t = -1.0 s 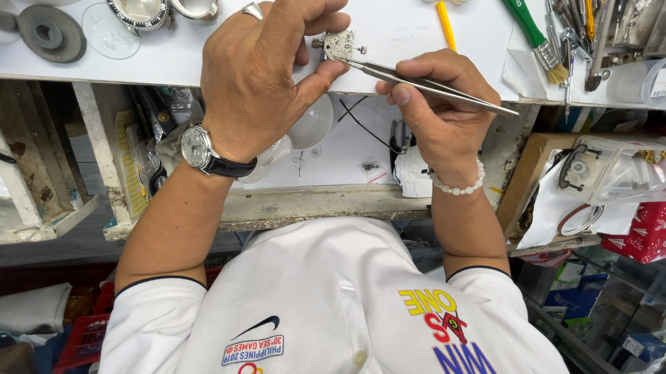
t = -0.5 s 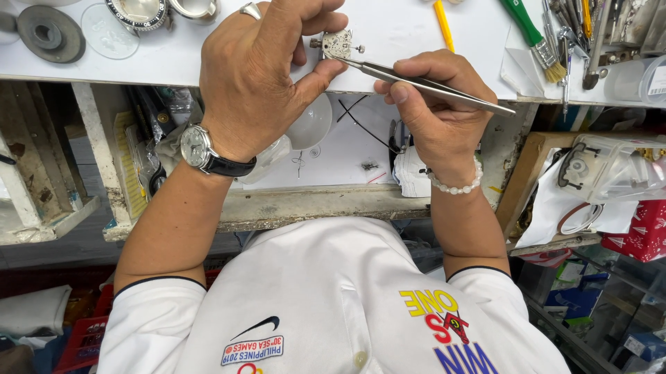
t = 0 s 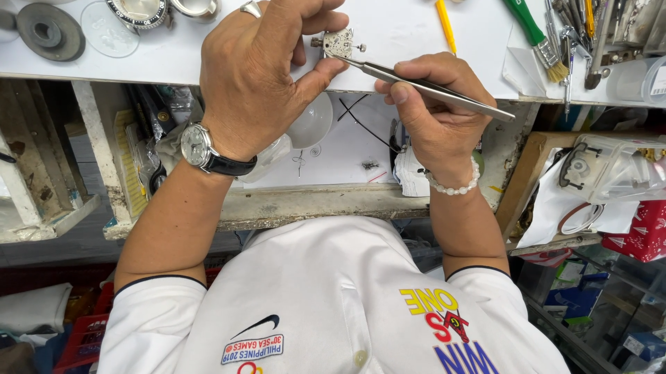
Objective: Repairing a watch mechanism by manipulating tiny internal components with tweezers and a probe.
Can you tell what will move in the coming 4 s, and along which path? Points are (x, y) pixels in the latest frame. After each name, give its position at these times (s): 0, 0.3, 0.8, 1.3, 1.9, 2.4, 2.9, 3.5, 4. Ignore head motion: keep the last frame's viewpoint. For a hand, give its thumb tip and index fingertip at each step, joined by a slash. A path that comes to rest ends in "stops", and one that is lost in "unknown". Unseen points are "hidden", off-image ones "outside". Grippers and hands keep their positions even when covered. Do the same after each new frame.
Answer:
metal tweezers: (427, 87) (428, 88) (427, 88) (426, 89) (430, 96) (431, 94) (435, 94) (473, 84) hidden
watch movement in metal holder: (338, 44) (338, 44) (338, 43) (337, 44) (338, 42) (338, 43) (338, 41) (341, 38) (352, 30)
left hand: (343, 63)/outside (343, 63)/outside (346, 62)/outside (345, 64)/outside (345, 64)/outside (347, 59)/outside (347, 59)/outside (332, 57)/outside (345, 41)/outside
right hand: (396, 84)/(404, 70) (396, 82)/(403, 70) (398, 81)/(404, 69) (396, 83)/(403, 68) (407, 88)/(414, 78) (408, 85)/(413, 76) (410, 84)/(417, 75) (454, 82)/(461, 55) (586, 71)/(567, 57)

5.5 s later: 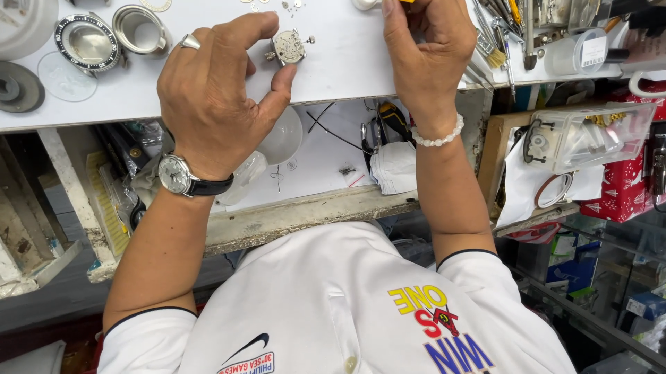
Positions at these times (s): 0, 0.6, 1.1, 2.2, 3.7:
yellow probe: (407, 2) (389, 52) (329, 83) (325, 81) (388, 34)
watch movement in metal holder: (288, 47) (286, 52) (288, 51) (286, 51) (290, 60)
left hand: (292, 55)/(266, 25) (284, 55)/(268, 28) (286, 55)/(271, 32) (292, 57)/(270, 32) (288, 78)/(264, 72)
right hand: outside/(393, 9) (379, 53)/(386, 42) (323, 87)/(327, 77) (321, 86)/(324, 76) (512, 53)/(506, 23)

